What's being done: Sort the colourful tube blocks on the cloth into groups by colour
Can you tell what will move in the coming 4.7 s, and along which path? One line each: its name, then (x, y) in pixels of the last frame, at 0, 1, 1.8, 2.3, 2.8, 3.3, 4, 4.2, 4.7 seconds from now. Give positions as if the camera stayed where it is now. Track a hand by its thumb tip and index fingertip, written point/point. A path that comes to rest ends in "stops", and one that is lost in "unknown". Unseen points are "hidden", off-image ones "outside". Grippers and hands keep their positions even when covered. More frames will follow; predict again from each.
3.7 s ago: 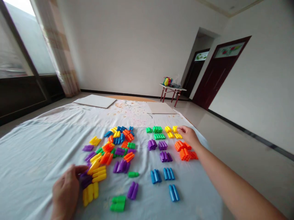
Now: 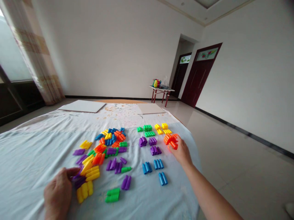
green two-tube block: (113, 195) (122, 185) (119, 185) (150, 133) (147, 134) stops
green two-tube block: (123, 144) (123, 144) (123, 144) (123, 144) (123, 144) (123, 144) (123, 155) (124, 145) (153, 132)
right hand: (171, 146)/(174, 137) (120, 196)/(119, 181) (118, 197)/(118, 182) (152, 134)/(152, 132) (148, 136)/(148, 134) (128, 148)/(123, 146) (126, 158)/(123, 156) (128, 149)/(125, 144) (156, 135)/(154, 133)

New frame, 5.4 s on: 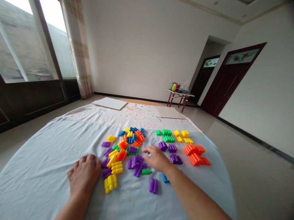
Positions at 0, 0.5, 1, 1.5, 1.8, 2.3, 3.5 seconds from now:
purple three-tube block: (132, 163) (128, 171) (123, 192) (141, 169) (165, 156) stops
purple two-tube block: (154, 186) (154, 186) (154, 186) (154, 186) (154, 186) (154, 186) (144, 175)
right hand: (145, 156)/(142, 153) (129, 177)/(129, 171) (124, 199)/(121, 188) (142, 178)/(138, 162) (168, 160)/(162, 151) (168, 161)/(163, 156) (146, 183)/(140, 170)

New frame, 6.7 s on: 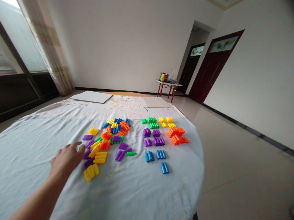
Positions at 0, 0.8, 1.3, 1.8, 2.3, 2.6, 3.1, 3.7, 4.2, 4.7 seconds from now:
yellow three-tube block: (100, 158) (100, 158) (102, 160) (108, 159) (115, 157) (115, 157) (116, 159) (128, 172) stops
yellow three-tube block: (91, 172) (91, 172) (92, 176) (101, 179) (109, 182) stops
yellow two-tube block: (95, 152) (95, 152) (100, 153) (107, 154) (113, 155) stops

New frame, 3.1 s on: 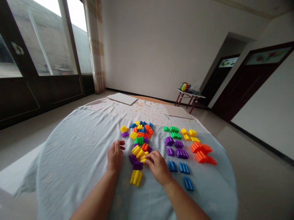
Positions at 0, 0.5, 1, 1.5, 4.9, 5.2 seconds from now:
yellow three-tube block: (144, 157) (154, 172) (155, 176) (154, 174) (193, 131) (193, 131)
right hand: (147, 160)/(145, 158) (156, 176)/(152, 165) (159, 181)/(153, 168) (154, 184)/(153, 171) (193, 127)/(193, 125) (167, 139)/(166, 136)

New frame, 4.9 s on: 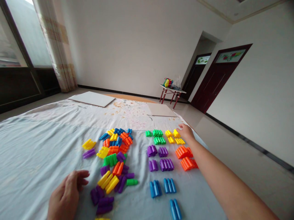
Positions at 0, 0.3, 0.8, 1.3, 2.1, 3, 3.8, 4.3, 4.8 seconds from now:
yellow three-tube block: (103, 218) (103, 218) (103, 218) (103, 218) outside (165, 140) (170, 135) (173, 142) (173, 142)
yellow two-tube block: (112, 184) (112, 184) (110, 190) (114, 214) hidden (119, 217) (119, 217) outside outside
right hand: (177, 130)/(178, 127) (149, 154)/(147, 149) (116, 191)/(107, 190) (119, 218)/(117, 208) outside (167, 142)/(165, 139) (172, 135)/(172, 135) outside/(118, 210) outside/(110, 219)

